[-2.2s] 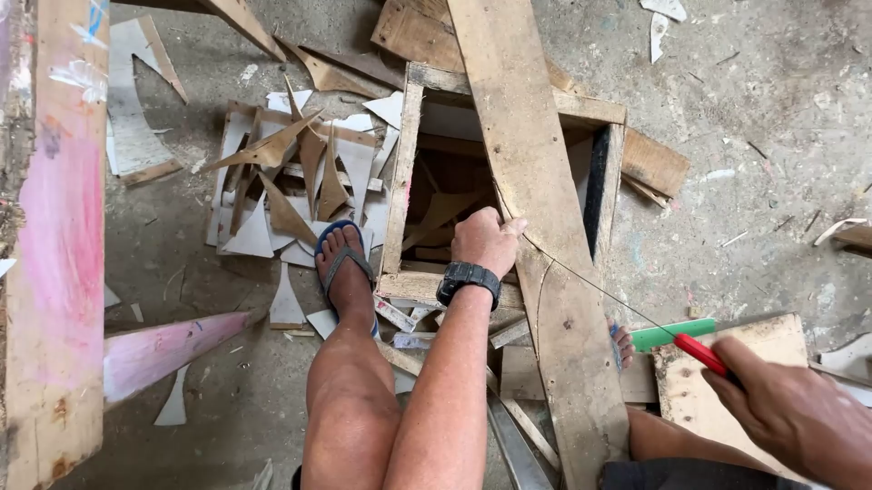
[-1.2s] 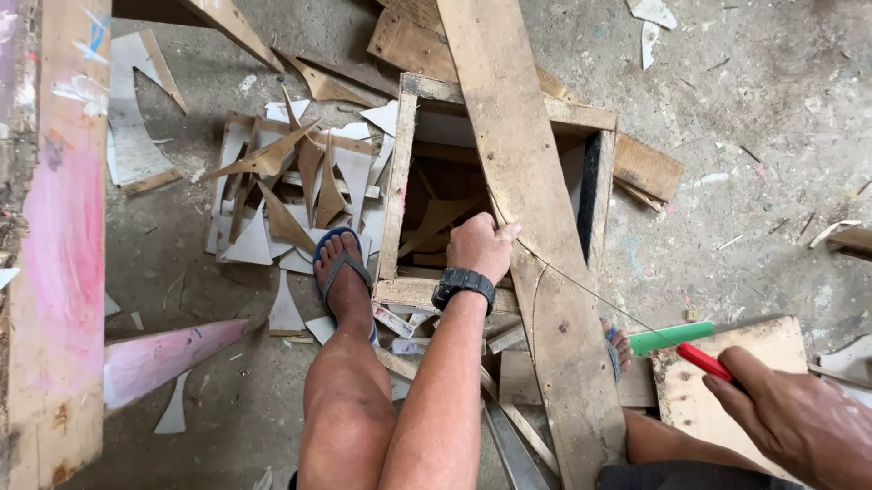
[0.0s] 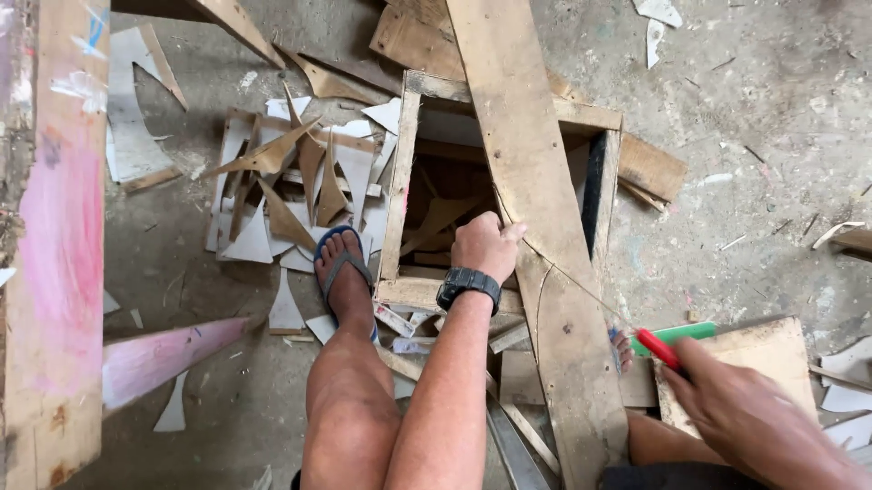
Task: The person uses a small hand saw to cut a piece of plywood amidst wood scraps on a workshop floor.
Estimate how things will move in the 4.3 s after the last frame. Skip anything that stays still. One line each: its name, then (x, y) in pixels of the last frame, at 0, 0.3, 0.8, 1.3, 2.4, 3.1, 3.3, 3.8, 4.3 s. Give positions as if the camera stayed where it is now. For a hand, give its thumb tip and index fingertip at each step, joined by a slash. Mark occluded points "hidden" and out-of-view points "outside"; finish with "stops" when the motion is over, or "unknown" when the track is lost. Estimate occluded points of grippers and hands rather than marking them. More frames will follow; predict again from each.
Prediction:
small hand saw with red handle: (642, 336) (686, 354) (568, 273) (653, 324) (577, 278) (692, 362) (601, 296) (617, 314) (618, 305)
right hand: (663, 379)/(686, 382) (711, 396)/(740, 400) (591, 302)/(596, 314) (681, 359)/(682, 365) (597, 301)/(611, 311) (718, 407)/(743, 404) (619, 327)/(633, 330) (635, 352)/(662, 352) (644, 334)/(654, 343)

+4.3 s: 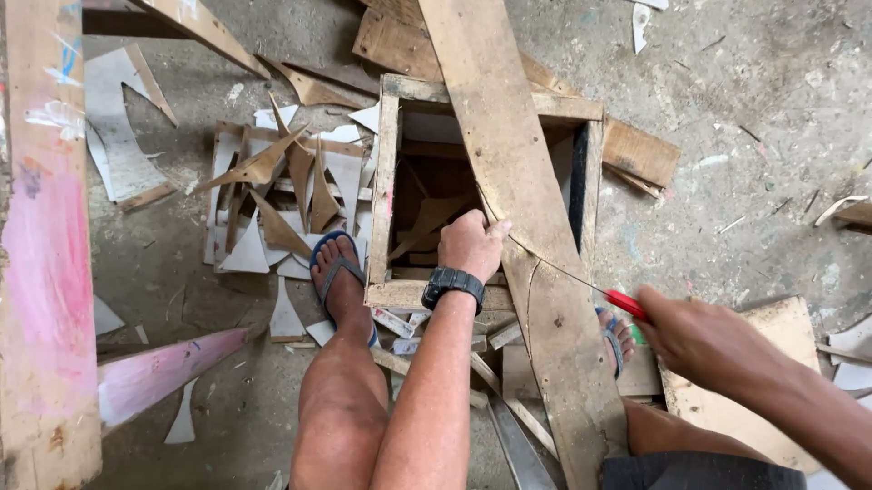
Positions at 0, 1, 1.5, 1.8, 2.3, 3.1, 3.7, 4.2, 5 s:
small hand saw with red handle: (610, 295) (693, 356) (557, 269) (536, 254) (676, 330) (599, 300) (545, 254) (611, 305) (554, 264)
left hand: (506, 222)/(485, 242) (506, 222)/(488, 241) (508, 222)/(494, 242) (507, 222)/(495, 233) (507, 220)/(496, 231) (504, 221)/(491, 242) (511, 221)/(498, 240) (506, 221)/(491, 242) (520, 261)/(493, 256)
right hand: (637, 323)/(649, 331) (746, 415)/(727, 361) (578, 297)/(590, 299) (556, 288)/(567, 289) (721, 383)/(708, 356) (627, 342)/(644, 338) (565, 280)/(578, 281) (635, 347)/(651, 344) (580, 293)/(585, 292)

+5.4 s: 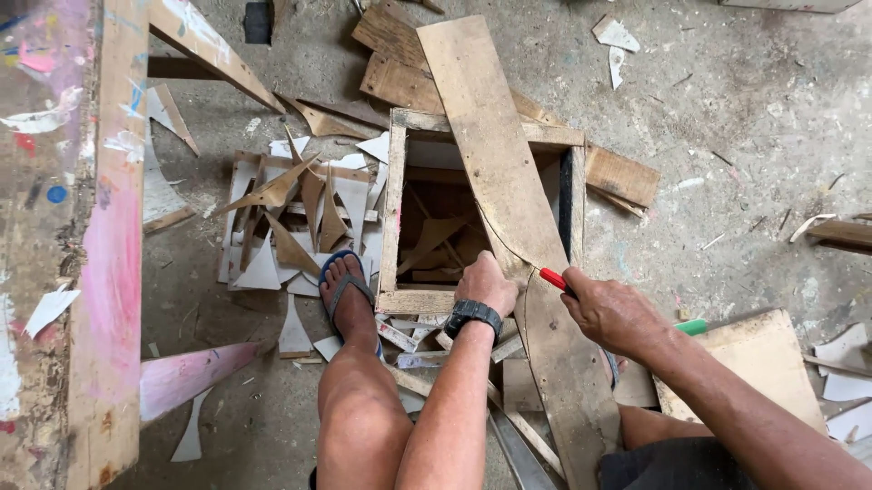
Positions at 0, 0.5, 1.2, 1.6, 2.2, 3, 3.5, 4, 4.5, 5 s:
small hand saw with red handle: (545, 274) (637, 322) (539, 268) (640, 322) (531, 263) (587, 293) (530, 265) (613, 308) (540, 268) (553, 275)
right hand: (567, 299)/(576, 298) (675, 355)/(678, 357) (556, 291)/(571, 297) (672, 362)/(684, 355) (545, 291)/(553, 288) (609, 320)/(623, 325) (550, 283)/(555, 281) (650, 342)/(652, 345) (559, 295)/(565, 291) (575, 303)/(585, 301)

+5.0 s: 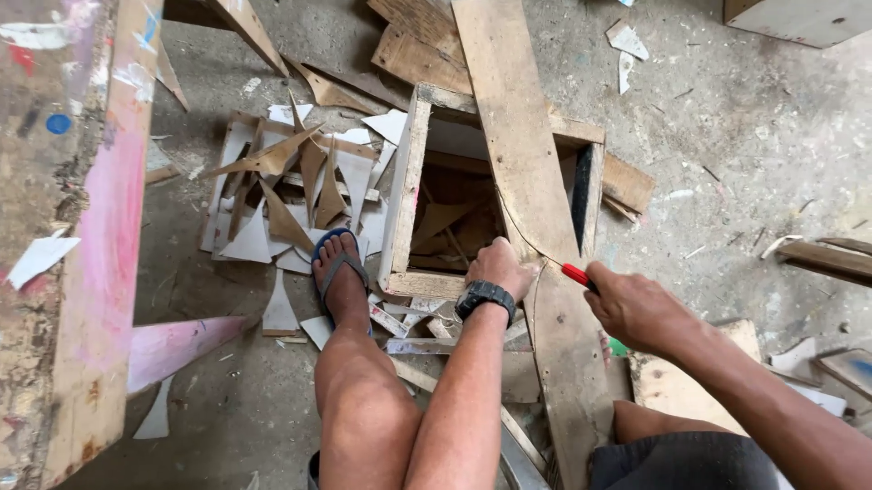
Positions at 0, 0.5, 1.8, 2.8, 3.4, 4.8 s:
small hand saw with red handle: (567, 269) (612, 295) (644, 312) (559, 267) (622, 298) (558, 263)
right hand: (588, 299)/(595, 298) (636, 327)/(649, 326) (668, 348)/(683, 351) (584, 291)/(586, 297) (650, 332)/(656, 341) (578, 290)/(585, 290)

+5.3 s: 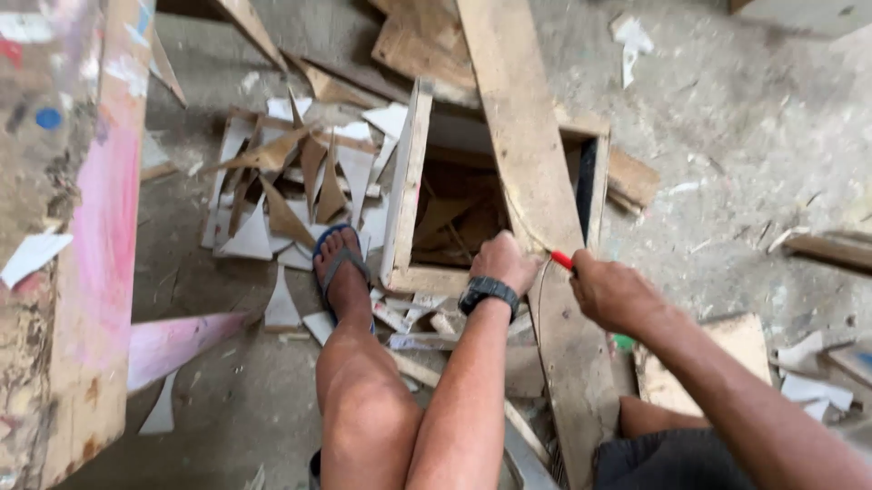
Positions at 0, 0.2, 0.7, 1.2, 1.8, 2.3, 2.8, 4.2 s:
small hand saw with red handle: (556, 256) (563, 257) (597, 283) (559, 258) (613, 301) (618, 319) (807, 354) (602, 284)
long wooden plank: (552, 237) (554, 234) (555, 238) (551, 233) (553, 249) (563, 264) (559, 251) (577, 225)
curved triangular wood offcut: hidden hidden hidden hidden (526, 263) (540, 283) (533, 258) (541, 224)
left hand: (539, 259)/(516, 254) (539, 256)/(514, 255) (539, 258)/(519, 265) (539, 259)/(513, 255) (541, 260)/(516, 255) (538, 279)/(519, 271) (532, 242)/(512, 242) (577, 237)/(552, 209)
right hand: (568, 287)/(578, 287) (577, 287)/(586, 289) (617, 310)/(633, 327) (580, 287)/(587, 291) (639, 345)/(659, 352) (641, 359)/(644, 336) (720, 388)/(715, 374) (590, 339)/(595, 302)

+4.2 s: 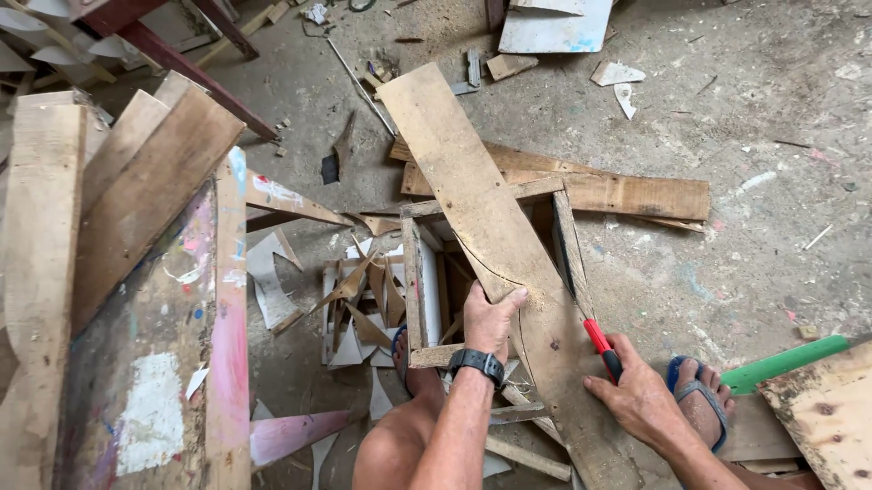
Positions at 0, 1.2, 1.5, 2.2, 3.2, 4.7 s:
small hand saw with red handle: (590, 324) (587, 316) (584, 309) (723, 265) (583, 374) (554, 334)
long wooden plank: (529, 279) (528, 251) (529, 243) (506, 194) (543, 309) (542, 311)
curved triangular wood offcut: (496, 287) (352, 305) hidden hidden hidden hidden
left hand: (527, 290)/(507, 273) (379, 299)/(359, 297) (426, 302)/(396, 283) (504, 229)/(498, 226) (501, 332)/(491, 335) (515, 334)/(499, 334)
right hand: (589, 380)/(593, 342) (589, 371)/(578, 336) (583, 362)/(579, 317) (679, 311)/(699, 292) (596, 429)/(594, 374) (564, 372)/(566, 326)

